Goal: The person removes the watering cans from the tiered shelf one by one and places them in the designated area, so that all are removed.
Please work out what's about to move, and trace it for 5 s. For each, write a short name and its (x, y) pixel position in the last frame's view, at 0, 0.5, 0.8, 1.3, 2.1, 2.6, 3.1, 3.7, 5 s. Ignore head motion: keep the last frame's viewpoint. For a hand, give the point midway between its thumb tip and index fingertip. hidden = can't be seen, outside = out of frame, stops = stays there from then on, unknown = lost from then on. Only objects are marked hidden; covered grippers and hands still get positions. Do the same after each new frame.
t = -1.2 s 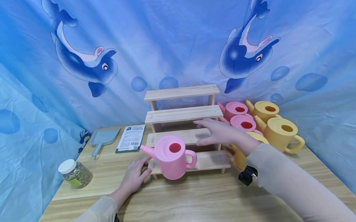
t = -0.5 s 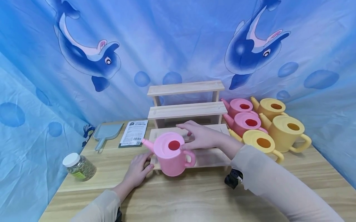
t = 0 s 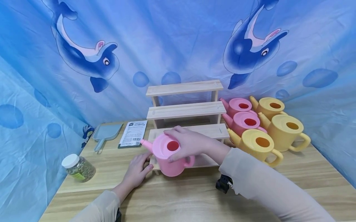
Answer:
light pink watering can: (170, 155) (170, 155) (170, 156) (184, 149) (236, 127) (266, 118) (293, 125) (306, 137) (298, 153)
right hand: (163, 146) (161, 149) (162, 148) (177, 138) (232, 114) (268, 105) (297, 107) (310, 121) (303, 145)

